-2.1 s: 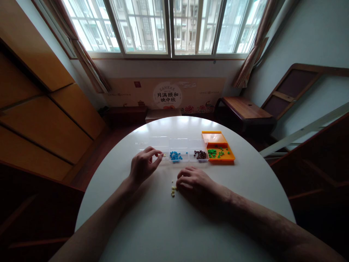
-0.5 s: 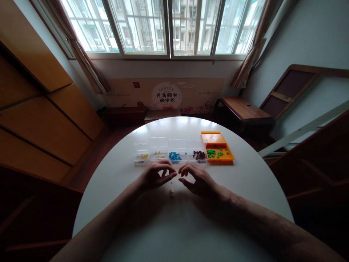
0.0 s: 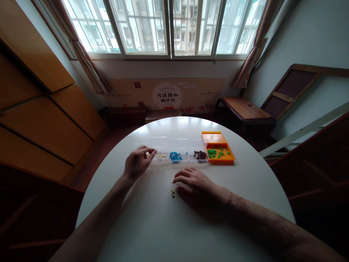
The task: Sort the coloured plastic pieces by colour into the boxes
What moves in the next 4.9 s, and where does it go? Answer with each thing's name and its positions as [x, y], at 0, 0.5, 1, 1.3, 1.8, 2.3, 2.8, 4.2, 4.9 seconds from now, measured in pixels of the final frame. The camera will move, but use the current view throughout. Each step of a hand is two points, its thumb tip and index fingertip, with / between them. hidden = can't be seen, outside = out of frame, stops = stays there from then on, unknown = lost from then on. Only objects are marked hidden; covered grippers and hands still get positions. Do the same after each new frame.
small pale yellow piece: [173, 183] [175, 183] [181, 172] [180, 172] [181, 171] [182, 172] [177, 167] hidden hidden
small pale yellow piece: [173, 191] [173, 191] [173, 191] [173, 191] [173, 191] [173, 191] [173, 191] [172, 190] [166, 171]
left hand: [156, 151]/[155, 153] [163, 158]/[163, 160] [175, 175]/[176, 173] [179, 174]/[178, 171] [178, 173]/[180, 173] [179, 174]/[182, 173] [175, 169]/[176, 170] [172, 189]/[174, 188] [166, 171]/[167, 172]
right hand: [179, 186]/[174, 185] [178, 185]/[176, 186] [182, 172]/[182, 174] [182, 172]/[182, 174] [183, 171]/[183, 173] [183, 172]/[183, 172] [182, 173]/[184, 172] [181, 180]/[182, 181] [181, 188]/[177, 188]

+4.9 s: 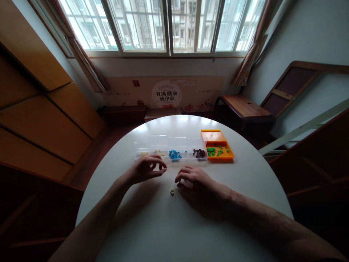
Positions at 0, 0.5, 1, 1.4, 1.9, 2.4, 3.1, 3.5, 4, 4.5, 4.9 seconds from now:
small pale yellow piece: [165, 170] [157, 153] hidden hidden hidden hidden hidden hidden hidden hidden hidden
small pale yellow piece: [172, 191] [173, 191] [179, 173] [180, 172] [180, 174] [157, 152] hidden hidden hidden hidden hidden
small pale yellow piece: hidden hidden [172, 192] [172, 192] [172, 192] [172, 192] [177, 182] [180, 172] [180, 173] [174, 163] [159, 152]
left hand: [165, 170]/[166, 171] [156, 154]/[155, 155] [170, 165]/[170, 167] [178, 176]/[179, 173] [177, 175]/[179, 174] [156, 152]/[155, 153] [165, 162]/[166, 163] [179, 174]/[180, 175] [180, 173]/[180, 175] [173, 164]/[174, 164] [159, 152]/[158, 153]
right hand: [180, 186]/[176, 186] [177, 193]/[173, 194] [181, 175]/[180, 174] [182, 174]/[183, 171] [182, 175]/[184, 172] [177, 198]/[172, 190] [178, 183]/[178, 184] [182, 173]/[181, 173] [182, 174]/[185, 173] [180, 178]/[182, 178] [176, 195]/[172, 192]

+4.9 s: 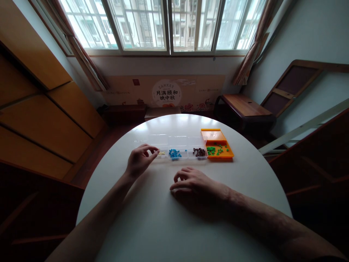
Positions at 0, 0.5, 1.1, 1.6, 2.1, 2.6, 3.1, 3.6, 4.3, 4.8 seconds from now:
small pale yellow piece: [173, 193] [174, 193] [181, 171] [180, 171] [158, 152] hidden hidden hidden hidden hidden
left hand: [159, 151]/[158, 151] [158, 150]/[158, 151] [179, 172]/[179, 171] [177, 172]/[179, 173] [158, 151]/[157, 152] [163, 156]/[163, 157] [175, 177]/[178, 173] [177, 185]/[183, 176] [177, 181]/[181, 175] [177, 180]/[180, 175]
right hand: [176, 193]/[172, 191] [177, 195]/[174, 195] [182, 173]/[182, 171] [182, 172]/[185, 169] [183, 178]/[183, 178] [183, 177]/[184, 178] [203, 153]/[203, 158] [234, 139]/[233, 139] [224, 137]/[227, 135] [232, 141]/[232, 138]

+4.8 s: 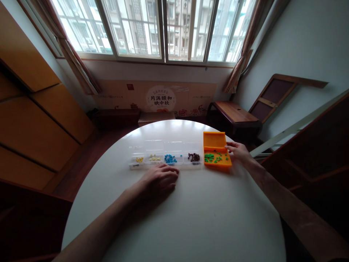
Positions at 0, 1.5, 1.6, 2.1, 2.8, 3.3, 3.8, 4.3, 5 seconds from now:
orange box with yellow picture lid: [216, 152] [185, 188] [185, 189] [183, 189] [185, 189] [205, 180] [216, 154] [213, 152] [213, 154]
left hand: [174, 186]/[177, 180] [170, 208]/[179, 172] [171, 205]/[179, 174] [170, 203]/[180, 174] [170, 202]/[180, 173] [172, 199]/[180, 174] [174, 195]/[180, 179] [173, 196]/[180, 178] [172, 181]/[173, 172]
right hand: [224, 146]/[225, 144] [200, 177]/[199, 176] [200, 179]/[197, 176] [209, 198]/[191, 183] [193, 202]/[190, 176] [212, 194]/[210, 169] [213, 158]/[224, 150] [207, 153]/[218, 146] [202, 152]/[198, 153]

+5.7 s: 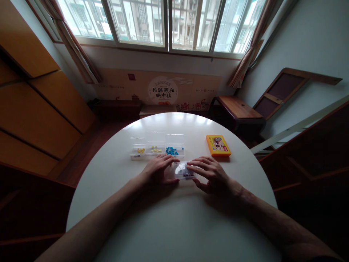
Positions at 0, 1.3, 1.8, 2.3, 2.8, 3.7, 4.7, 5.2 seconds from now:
clear box of brown pieces: [185, 170] [221, 143] stops
clear box of blue pieces: [174, 151] [174, 151] [174, 151] [174, 151] [174, 151] [174, 151] [176, 153] [187, 147]
left hand: [178, 181]/[179, 164] [175, 170]/[178, 161] [173, 169]/[177, 163] [173, 169]/[178, 163] [173, 168]/[177, 164] [168, 158]/[166, 143] [170, 160]/[173, 154] [170, 160]/[172, 152]
right hand: [194, 177]/[185, 169] [219, 145]/[224, 139] [220, 145]/[226, 141] [219, 145]/[226, 143] [219, 144]/[226, 141] [180, 149]/[176, 145] [183, 159]/[181, 153] [186, 157]/[188, 145]

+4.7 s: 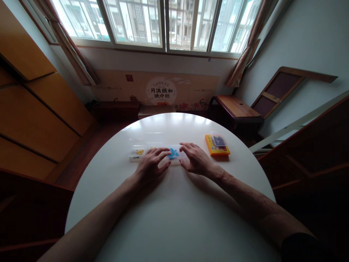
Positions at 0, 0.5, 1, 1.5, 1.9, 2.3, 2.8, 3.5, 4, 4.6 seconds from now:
clear box of blue pieces: [175, 154] [186, 148] [193, 143] [199, 141] stops
clear box of pale yellow pieces: hidden hidden hidden hidden hidden [155, 152] [162, 152] [177, 161] stops
left hand: [169, 161]/[172, 155] [169, 161]/[171, 153] [168, 162]/[170, 154] [168, 163]/[171, 155] [167, 160]/[169, 153] [160, 151]/[153, 132] [163, 156]/[163, 146] [171, 165]/[177, 162] [167, 159]/[170, 154] [169, 162]/[169, 155]
right hand: [182, 160]/[179, 153] [185, 158]/[187, 145] [196, 153]/[189, 148] [200, 151]/[195, 146] [188, 164]/[183, 156] [185, 170]/[179, 159] [186, 168]/[181, 158] [186, 170]/[178, 156] [180, 171]/[184, 160] [178, 168]/[182, 155]

